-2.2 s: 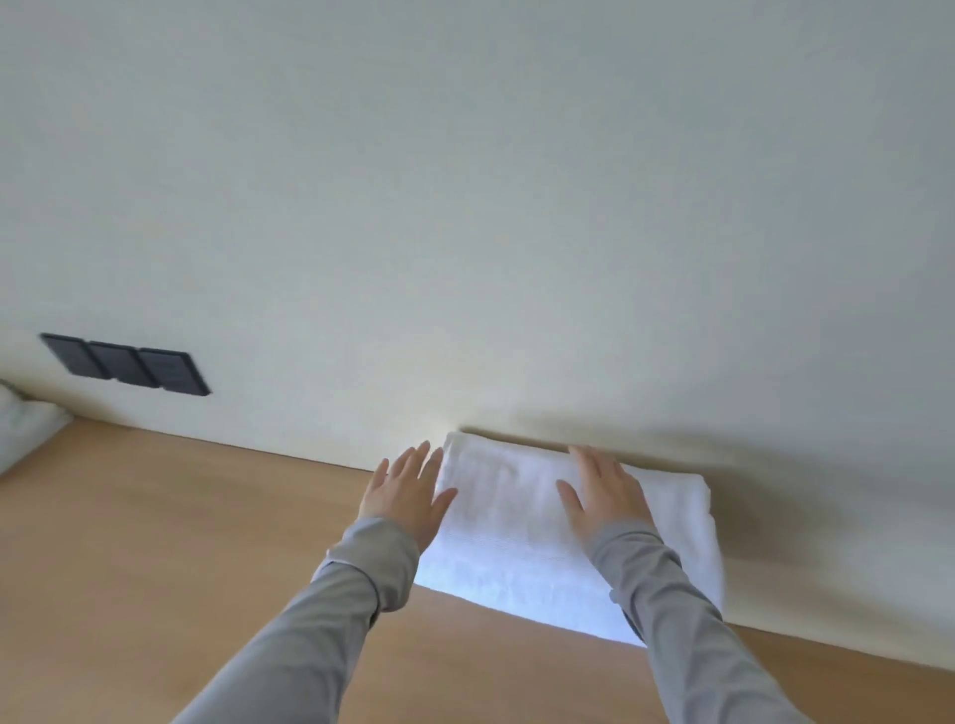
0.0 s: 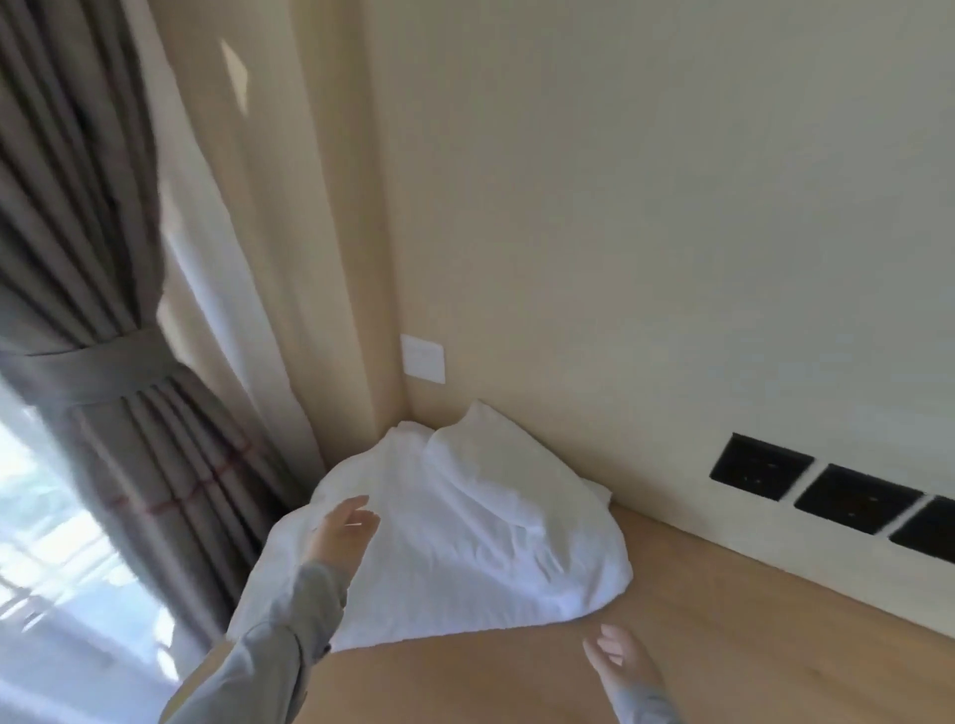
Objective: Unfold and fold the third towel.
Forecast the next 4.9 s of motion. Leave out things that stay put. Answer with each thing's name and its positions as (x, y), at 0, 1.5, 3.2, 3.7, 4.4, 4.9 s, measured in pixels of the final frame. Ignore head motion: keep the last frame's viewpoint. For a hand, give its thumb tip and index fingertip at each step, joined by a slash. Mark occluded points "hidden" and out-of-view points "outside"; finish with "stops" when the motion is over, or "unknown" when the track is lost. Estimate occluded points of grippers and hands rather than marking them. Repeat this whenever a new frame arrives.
white towel with embossed hotel logo: (448, 537) (576, 525) outside outside outside outside
left hand: (375, 517)/(370, 502) (531, 301)/(525, 303) (664, 688)/(618, 641) (677, 685)/(625, 630) outside/(636, 665) (684, 635)/(658, 617)
right hand: outside/(586, 712) (744, 484)/(763, 463) outside outside outside outside

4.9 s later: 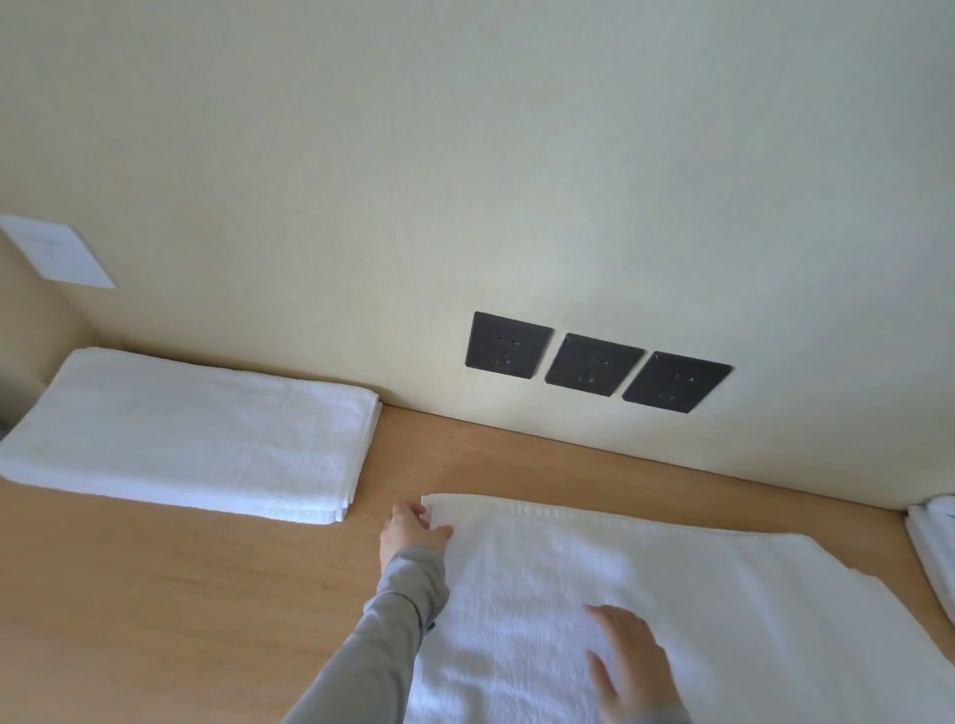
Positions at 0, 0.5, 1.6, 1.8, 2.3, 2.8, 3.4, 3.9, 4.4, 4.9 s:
white towel with embossed hotel logo: (657, 620) (637, 606) (650, 612) (651, 614) (651, 620) (664, 624) (660, 635) (616, 680) (674, 668) (748, 704)
left hand: (448, 526)/(425, 515) (471, 542)/(467, 539) (467, 514)/(462, 519) (473, 524)/(471, 526) (429, 508)/(426, 495) (468, 506)/(463, 507) (487, 533)/(472, 545) (507, 565)/(497, 525) (448, 659)/(439, 622) (477, 695)/(482, 701)
right hand: (581, 707)/(579, 637) (481, 518)/(468, 502) (488, 511)/(485, 513) (489, 511)/(489, 511) (501, 521)/(497, 525) (514, 515)/(511, 517) (503, 506)/(500, 502) (540, 477)/(548, 474) (673, 448)/(680, 448) (767, 470)/(763, 472)

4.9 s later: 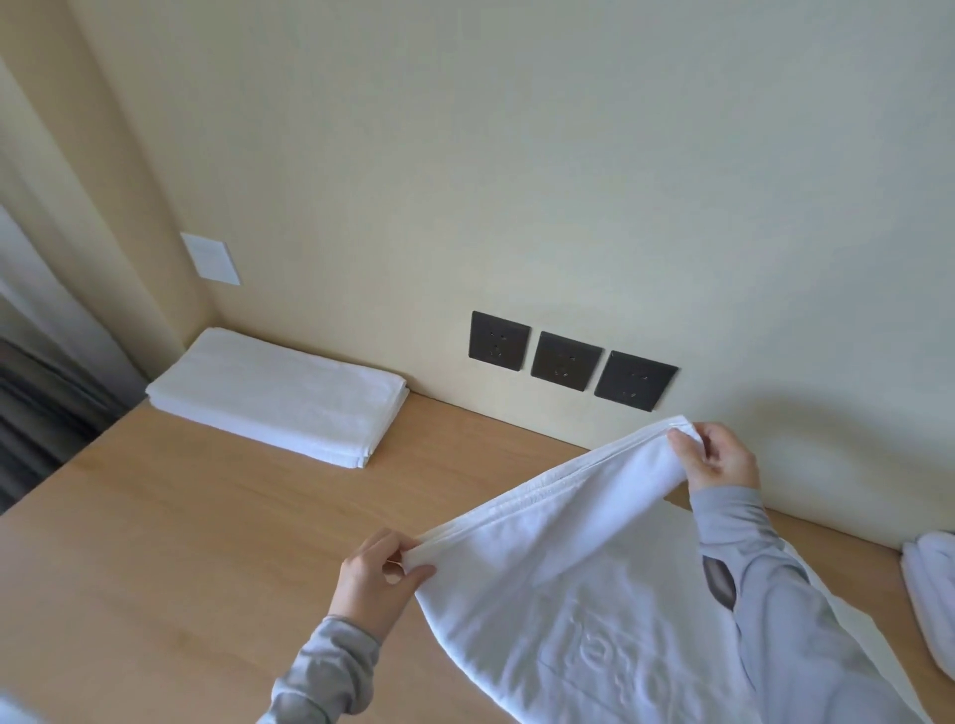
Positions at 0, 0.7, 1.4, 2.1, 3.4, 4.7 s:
white towel with embossed hotel logo: (627, 605) (647, 442) (819, 291) outside (515, 607) (551, 611)
left hand: (428, 576)/(425, 564) (500, 228)/(494, 232) outside unknown
right hand: (672, 433)/(677, 441) outside unknown

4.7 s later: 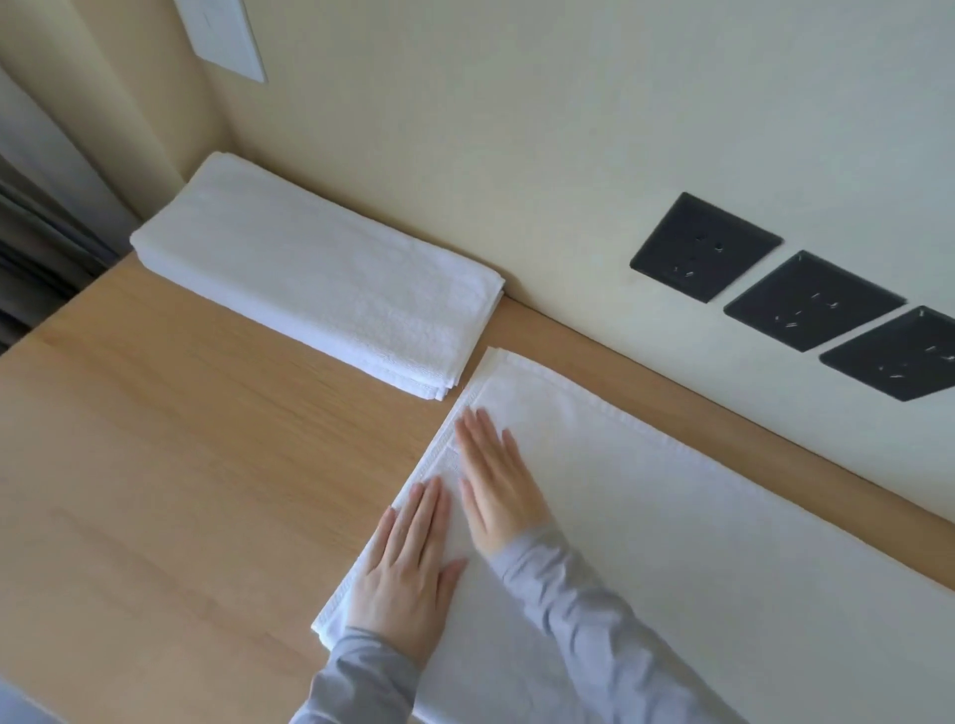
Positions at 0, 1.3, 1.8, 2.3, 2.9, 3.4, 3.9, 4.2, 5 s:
white towel with embossed hotel logo: (657, 597) (657, 597) (657, 597) (657, 597) (657, 597) (639, 615) (683, 642) (664, 630) (669, 633)
left hand: (452, 536)/(437, 501) (457, 551)/(435, 488) (460, 554)/(435, 488) (480, 546)/(446, 487) outside outside outside outside outside/(806, 642)
right hand: (465, 472)/(460, 424) (744, 510)/(774, 480) (572, 707)/(569, 622) (825, 575)/(838, 528) outside outside outside outside outside

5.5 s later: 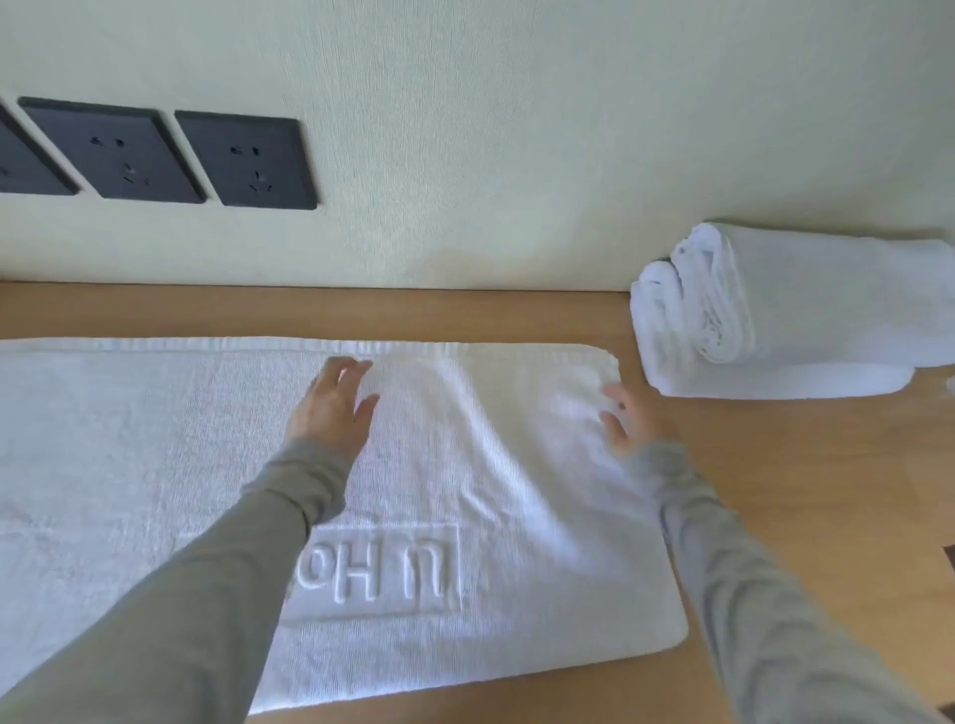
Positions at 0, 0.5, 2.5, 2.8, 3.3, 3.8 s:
white towel with embossed hotel logo: (284, 508) (333, 490) (315, 499) stops
left hand: (372, 395)/(364, 365) (373, 353)/(370, 342) (345, 422)/(320, 381) stops
right hand: (605, 419)/(604, 396) (569, 362)/(571, 348) (400, 468)/(386, 425) (575, 358)/(596, 331) (530, 515)/(537, 466) (532, 587)/(543, 534)

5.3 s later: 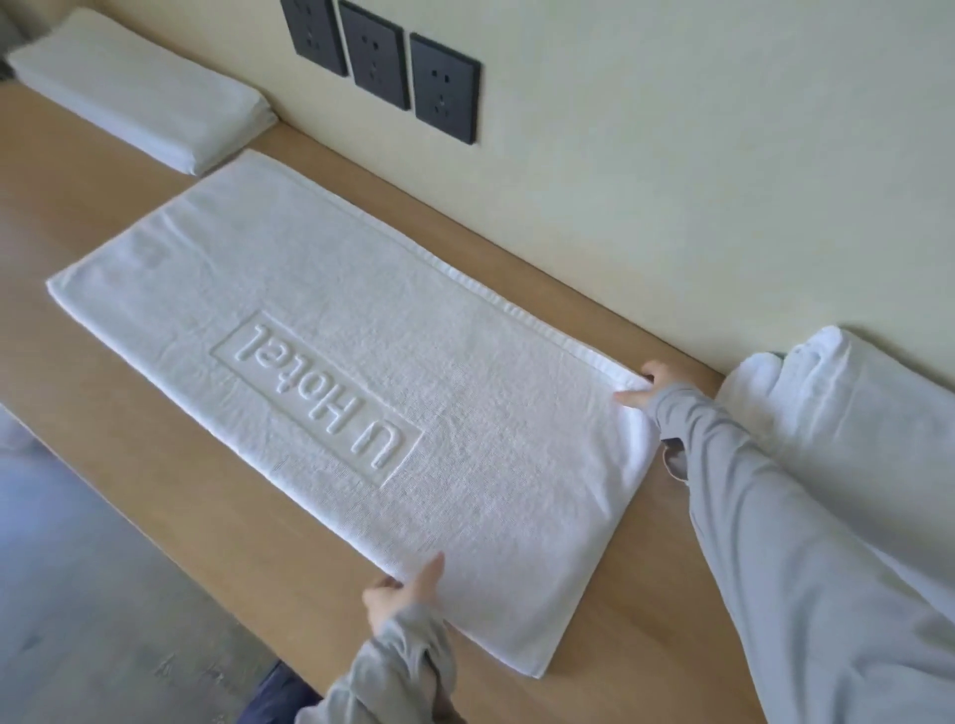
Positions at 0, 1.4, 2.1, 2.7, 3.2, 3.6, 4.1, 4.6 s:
white towel with embossed hotel logo: (373, 381) (198, 264) (228, 277) (232, 273) (226, 265) (242, 294) stops
left hand: (447, 562)/(425, 586) (71, 278)/(76, 299) (77, 240)/(86, 252) (84, 259)/(68, 255) (71, 245)/(77, 228) (146, 251)/(152, 232) (150, 254)/(152, 229) (203, 287)/(208, 296)
right hand: (612, 392)/(639, 367) (305, 65)/(308, 71) (259, 164)/(261, 150) (245, 140)/(257, 144) (235, 134)/(251, 125) (267, 189)/(280, 168) (255, 261)/(272, 232) (237, 300)/(246, 276)

